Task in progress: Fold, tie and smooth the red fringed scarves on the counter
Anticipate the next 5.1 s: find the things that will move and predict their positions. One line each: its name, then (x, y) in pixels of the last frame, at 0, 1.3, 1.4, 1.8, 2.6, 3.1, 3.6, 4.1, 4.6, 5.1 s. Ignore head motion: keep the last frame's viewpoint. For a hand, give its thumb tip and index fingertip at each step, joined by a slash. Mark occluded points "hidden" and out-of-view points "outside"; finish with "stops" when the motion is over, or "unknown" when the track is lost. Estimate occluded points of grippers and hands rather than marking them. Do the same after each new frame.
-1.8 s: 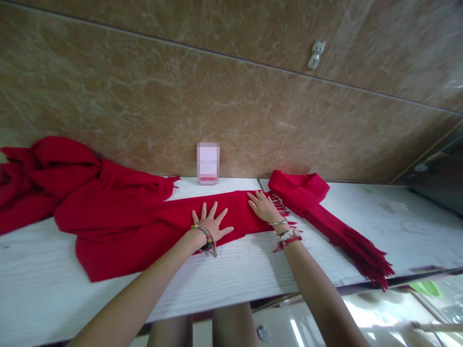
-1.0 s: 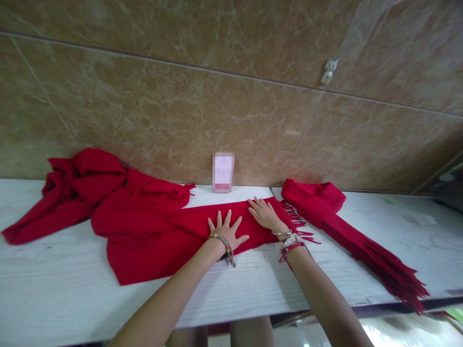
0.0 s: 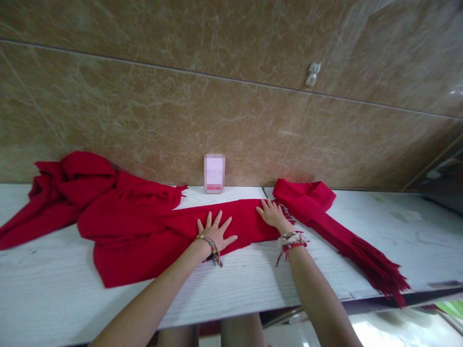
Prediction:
red fringed scarf: hidden (179, 220) (180, 219) (180, 219) (189, 225) (186, 228) stops

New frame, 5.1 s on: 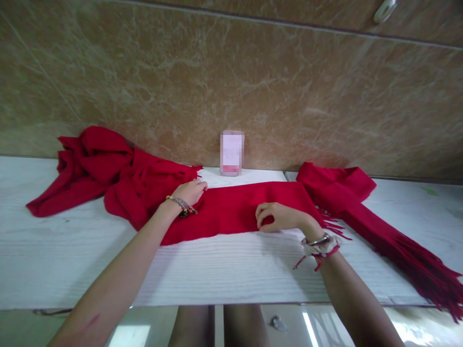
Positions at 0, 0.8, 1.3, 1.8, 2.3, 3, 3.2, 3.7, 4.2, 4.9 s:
left hand: (202, 189)/(205, 191) (215, 223)/(216, 196) (209, 225)/(215, 196) (215, 234)/(220, 199) (224, 222)/(220, 195) (221, 225)/(218, 195) unknown
right hand: (260, 227)/(258, 231) (255, 221)/(249, 201) (263, 221)/(257, 197) (270, 224)/(261, 197) (239, 226)/(235, 204) (238, 228)/(231, 206) (239, 239)/(231, 211) (241, 223)/(237, 201) (261, 199)/(262, 187) (253, 199)/(253, 186)

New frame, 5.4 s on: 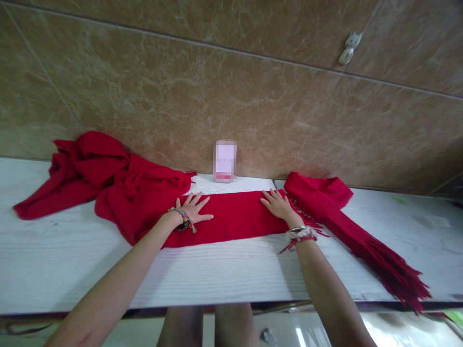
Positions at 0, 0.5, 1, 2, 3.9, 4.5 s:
red fringed scarf: (199, 218) (200, 218) (200, 217) (200, 217) (244, 200) (230, 207)
right hand: (261, 202)/(261, 194) (231, 217)/(228, 203) (260, 206)/(260, 196) (272, 207)/(276, 199) (301, 210)/(289, 203) (306, 227)/(297, 223)

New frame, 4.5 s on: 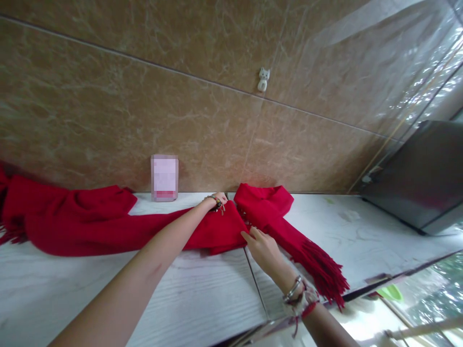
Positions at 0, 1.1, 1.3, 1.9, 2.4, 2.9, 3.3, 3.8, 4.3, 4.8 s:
red fringed scarf: (170, 229) (147, 231) (149, 230) (149, 232) (145, 230) (142, 237) (145, 240) (152, 234) (158, 232) (157, 231)
left hand: (234, 200)/(232, 198) (202, 248)/(207, 226) (207, 241)/(210, 225) (209, 234)/(210, 229) (184, 225)/(194, 220) (167, 254)/(172, 259) (172, 270)/(189, 254) (189, 278)/(200, 249) (188, 278)/(199, 252) (187, 273)/(197, 250)
right hand: (249, 240)/(242, 237) (220, 237)/(214, 238) (219, 235)/(216, 237) (220, 231)/(222, 237) (221, 230)/(224, 237) (223, 244)/(216, 241) (220, 243)/(220, 249) (198, 224)/(197, 209) (223, 217)/(222, 206) (218, 214)/(217, 209)

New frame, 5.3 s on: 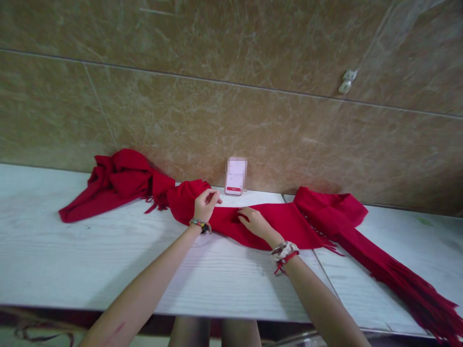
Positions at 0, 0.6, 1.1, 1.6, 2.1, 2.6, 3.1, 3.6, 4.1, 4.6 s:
red fringed scarf: (228, 220) (226, 220) (225, 219) (229, 219) (227, 218) (230, 215) (230, 211) (233, 211) (235, 215) (235, 215)
left hand: (221, 191)/(219, 193) (201, 179)/(202, 175) (214, 231)/(219, 215) (216, 225)/(218, 223) (216, 214)/(217, 213) (222, 222)/(224, 219) (221, 206)/(222, 208) (229, 214)/(230, 212) (234, 217)/(229, 212) (231, 214)/(231, 218)
right hand: (239, 216)/(234, 215) (234, 225)/(229, 220) (228, 243)/(222, 225) (242, 215)/(237, 214) (235, 240)/(226, 222) (244, 220)/(241, 221) (237, 227)/(232, 217) (242, 213)/(243, 214) stops

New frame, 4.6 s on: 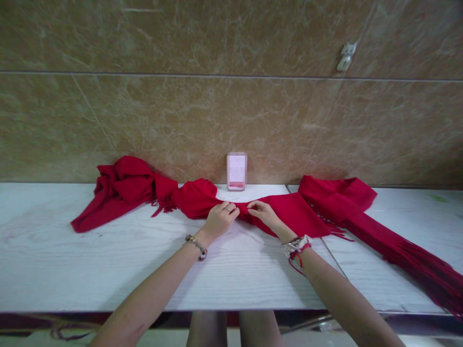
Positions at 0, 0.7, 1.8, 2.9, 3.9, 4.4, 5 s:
red fringed scarf: (239, 211) (240, 213) (234, 214) (225, 214) (231, 222) stops
left hand: (236, 210)/(236, 214) (234, 209)/(234, 211) (181, 197)/(175, 190) (185, 220)/(189, 198) (217, 232)/(229, 230) (228, 238)/(232, 242) (231, 239)/(231, 243)
right hand: (246, 211)/(247, 209) (246, 210)/(247, 212) (246, 218)/(248, 215) (247, 215)/(247, 213) (245, 218)/(241, 215) (241, 229)/(236, 219) (241, 205)/(235, 203)

